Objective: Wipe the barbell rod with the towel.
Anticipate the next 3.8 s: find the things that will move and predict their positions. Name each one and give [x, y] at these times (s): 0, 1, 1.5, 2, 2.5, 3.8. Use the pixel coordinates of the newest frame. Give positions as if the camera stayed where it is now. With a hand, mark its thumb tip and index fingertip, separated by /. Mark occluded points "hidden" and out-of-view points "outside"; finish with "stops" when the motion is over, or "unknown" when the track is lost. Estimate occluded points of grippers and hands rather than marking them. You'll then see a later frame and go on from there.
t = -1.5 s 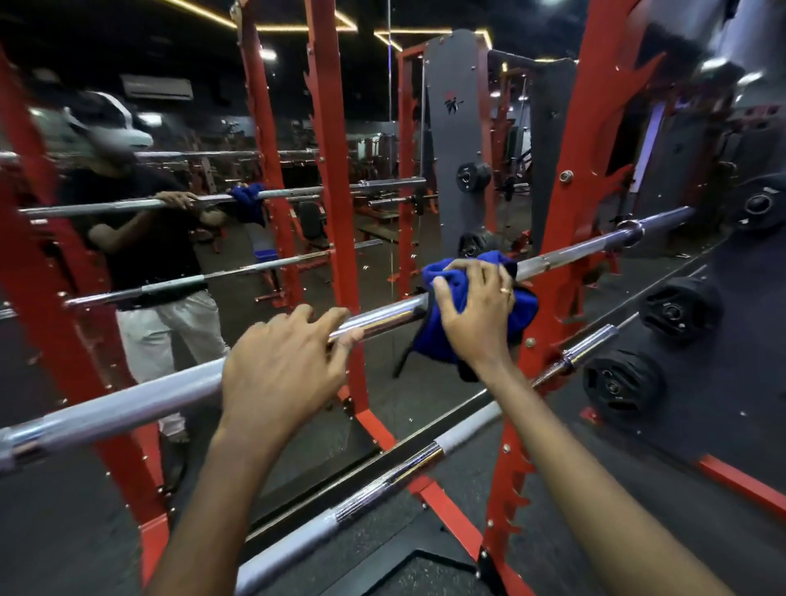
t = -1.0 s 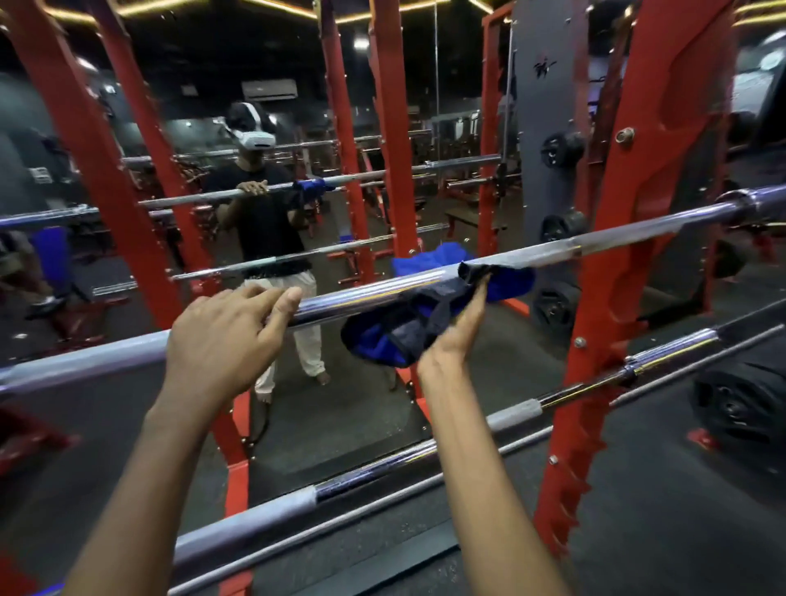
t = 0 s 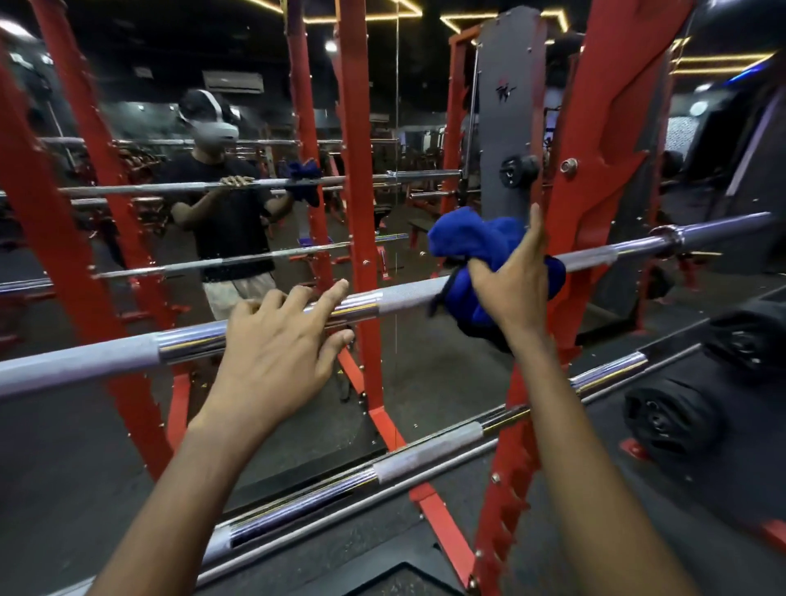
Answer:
blue towel: [485, 264] [528, 293] [597, 246] [606, 263] [619, 256] [652, 259]
large chrome barbell: [264, 326] [250, 330] [269, 327] [316, 317] [397, 297] [418, 294]
left hand: [344, 333]/[332, 290] [447, 283]/[426, 283] [521, 276]/[500, 258] [567, 266]/[532, 260] [583, 275]/[589, 243] [588, 271]/[582, 242]
right hand: [475, 263]/[522, 216] [535, 261]/[513, 259] [615, 262]/[632, 213] [605, 266]/[608, 237] [628, 242]/[619, 222] [661, 247]/[669, 241]

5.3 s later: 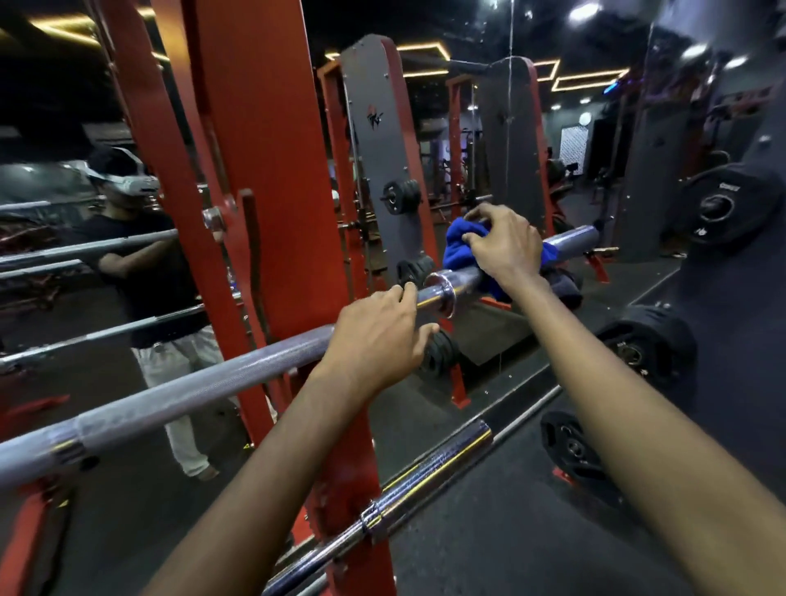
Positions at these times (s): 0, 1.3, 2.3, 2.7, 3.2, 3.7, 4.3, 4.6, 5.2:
blue towel: [485, 254] [470, 318] [507, 292] [495, 273] [500, 273] [543, 261] [565, 250] [579, 244] [580, 243]
large chrome barbell: [37, 455] [118, 430] [151, 418] [161, 411] [223, 382] [267, 362] [360, 326] [401, 312] [413, 311]
left hand: [439, 316]/[414, 284] [428, 294]/[406, 295] [425, 291]/[408, 297] [427, 293]/[406, 298] [433, 285]/[410, 296] [483, 285]/[464, 263] [495, 274]/[468, 261] [507, 287]/[466, 270] [495, 233]/[458, 280]
right hand: [465, 235]/[471, 225] [485, 319]/[484, 310] [492, 309]/[506, 272] [485, 251]/[471, 242] [491, 250]/[484, 250] [535, 233]/[531, 236] [551, 229]/[545, 231] [574, 224]/[567, 220] [564, 225]/[558, 226]

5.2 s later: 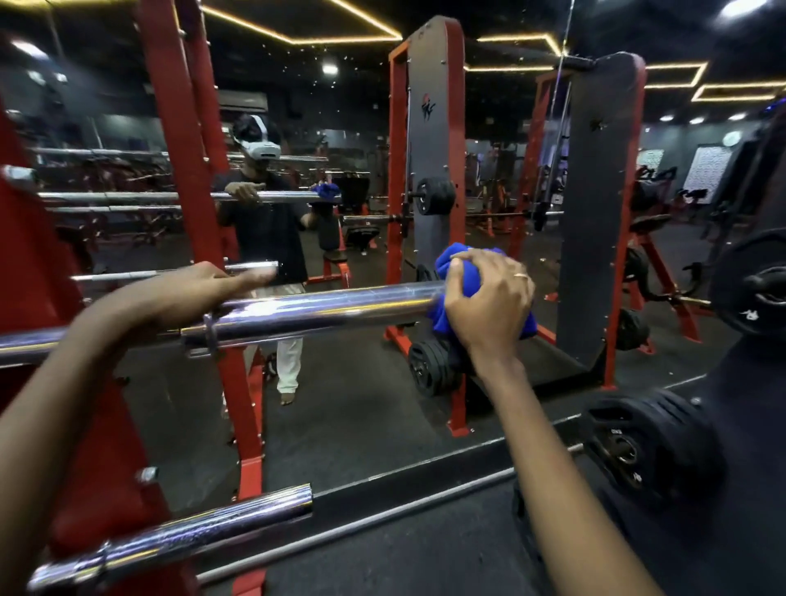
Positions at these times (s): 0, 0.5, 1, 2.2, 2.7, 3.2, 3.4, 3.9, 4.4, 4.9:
blue towel: [473, 295] [464, 294] [396, 309] [419, 316] [315, 317] [470, 300] [470, 298] [348, 327] [365, 307] [298, 326]
large chrome barbell: [37, 347] outside outside outside outside outside outside outside outside outside
left hand: [268, 260]/[253, 310] [220, 318]/[209, 295] [237, 267]/[222, 303] [183, 313]/[192, 290] [190, 305]/[187, 297] [190, 314]/[189, 336] [195, 268]/[201, 291] [199, 298]/[200, 312] [190, 293]/[183, 317] [172, 307]/[184, 285]
right hand: [452, 266]/[450, 265] [457, 271]/[463, 253] [368, 282]/[370, 265] [397, 312]/[420, 276] [277, 334]/[280, 292] [467, 267]/[480, 251] [457, 266]/[467, 258] [323, 344]/[322, 291] [321, 301]/[333, 270] [296, 359]/[280, 313]

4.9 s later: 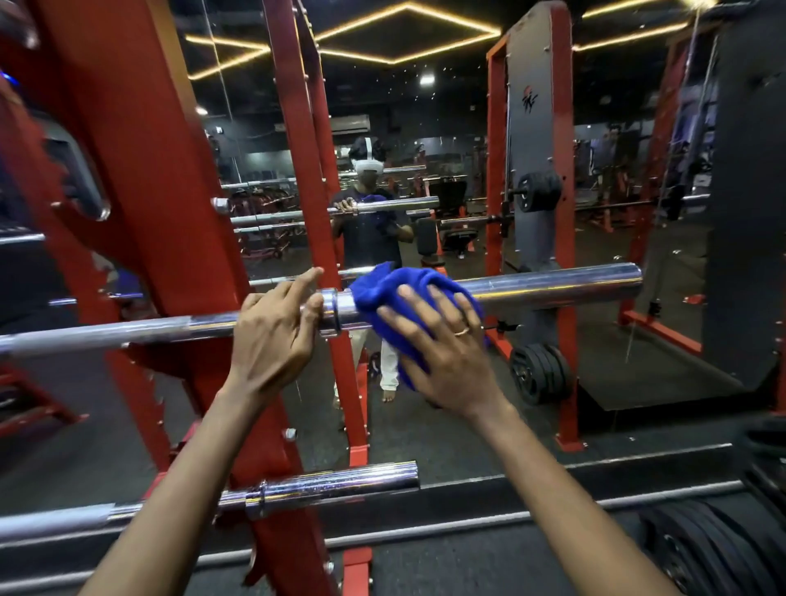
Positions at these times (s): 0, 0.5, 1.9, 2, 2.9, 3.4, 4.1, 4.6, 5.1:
blue towel: [408, 313] [529, 291] [499, 300] [479, 299] [379, 486] [327, 500] [303, 503] [246, 519] [301, 497]
large chrome barbell: [68, 339] [103, 335] [129, 332] [120, 335] [20, 346] stops
slim chrome barbell: [43, 524] [43, 524] [43, 524] [43, 524] [43, 524] outside outside outside outside
left hand: [314, 296]/[320, 280] [333, 295]/[335, 287] [330, 294]/[324, 292] [333, 282]/[327, 295] [249, 457]/[262, 447] [244, 503]/[245, 488] [193, 501]/[204, 494] [187, 501]/[193, 503] [197, 500]/[201, 499]
right hand: [405, 344]/[393, 301] [512, 280]/[531, 248] [467, 287]/[489, 257] [450, 287]/[468, 258] [350, 489]/[344, 457] [295, 489]/[306, 456] [288, 507]/[292, 479] [244, 532]/[239, 498] [281, 486]/[297, 461]

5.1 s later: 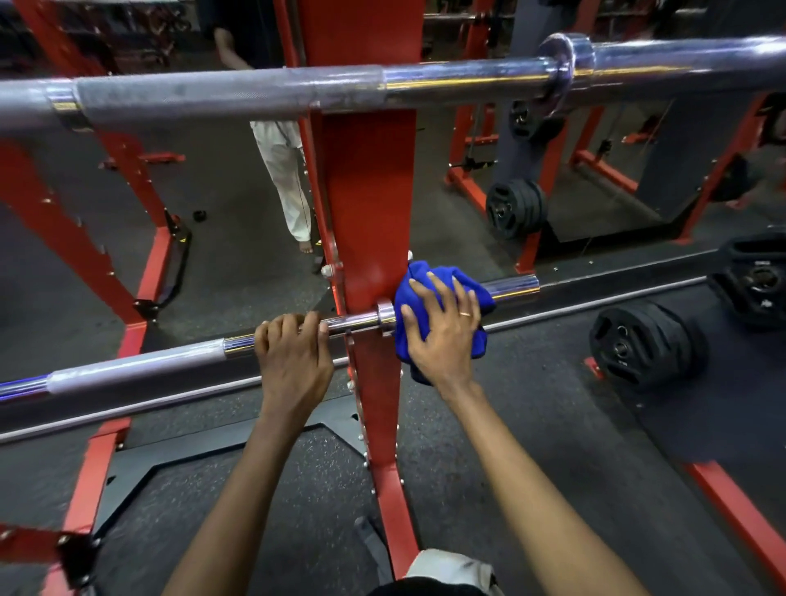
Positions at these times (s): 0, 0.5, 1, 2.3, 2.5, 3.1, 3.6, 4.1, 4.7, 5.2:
blue towel: [436, 313] [450, 315] [497, 296] [463, 311] [490, 302] [417, 317] [439, 313] [430, 314] [474, 298] [431, 316]
slim chrome barbell: [25, 388] [105, 364] [112, 366] [155, 364] [145, 363] [128, 372] [152, 357] [95, 365] [38, 379] [5, 385]
left hand: [319, 327]/[313, 327] [333, 336]/[321, 310] [304, 318]/[302, 331] [322, 322]/[322, 327] [312, 316]/[318, 331] [323, 320]/[311, 314] [334, 326]/[319, 317] [297, 342]/[275, 331] [274, 319]/[260, 332] [269, 341]/[262, 322]
right hand: [413, 305]/[420, 282] [422, 324]/[433, 292] [477, 281]/[483, 265] [448, 327]/[444, 296] [476, 300]/[482, 270] [397, 337]/[391, 308] [439, 323]/[436, 286] [409, 331]/[408, 297] [462, 291]/[470, 274] [419, 324]/[431, 289]

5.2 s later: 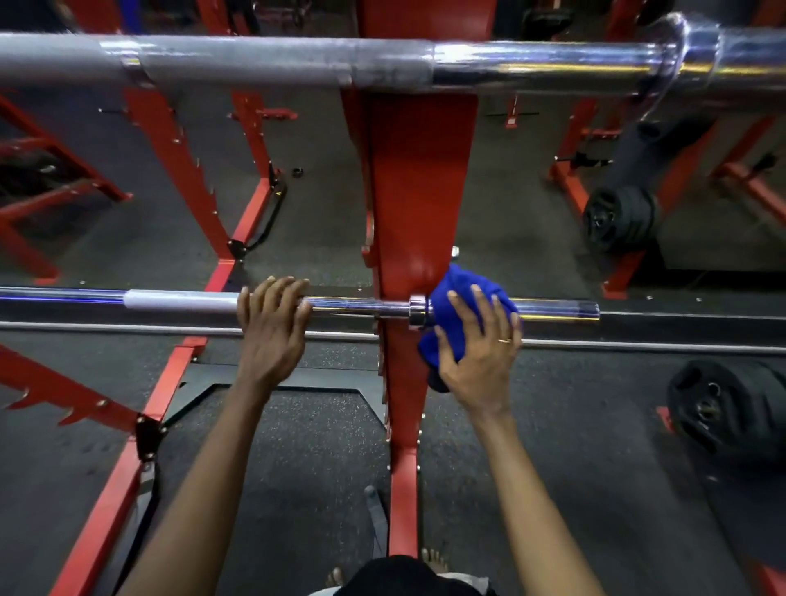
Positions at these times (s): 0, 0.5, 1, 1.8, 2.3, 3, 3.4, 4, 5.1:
blue towel: [464, 320] [420, 328] [331, 321] [266, 313] [236, 311] [239, 310] [313, 311] [262, 323] [234, 300]
slim chrome barbell: [61, 296] [34, 301] [37, 301] [38, 299] [45, 295] [47, 296] [43, 296] [59, 296] [85, 295]
left hand: [302, 306]/[301, 287] [279, 316]/[281, 283] [204, 313]/[212, 286] [171, 306]/[176, 284] [186, 309]/[179, 291] [181, 304]/[184, 299] [142, 328]/[141, 286] [144, 306]/[151, 290] [61, 305]/[73, 275]
right hand: [450, 325]/[471, 292] [418, 319]/[415, 304] [280, 305]/[280, 289] [259, 317]/[271, 284] [216, 318]/[226, 285] [220, 314]/[237, 288] [306, 288]/[339, 280] [292, 317]/[277, 308] [232, 281]/[258, 253]

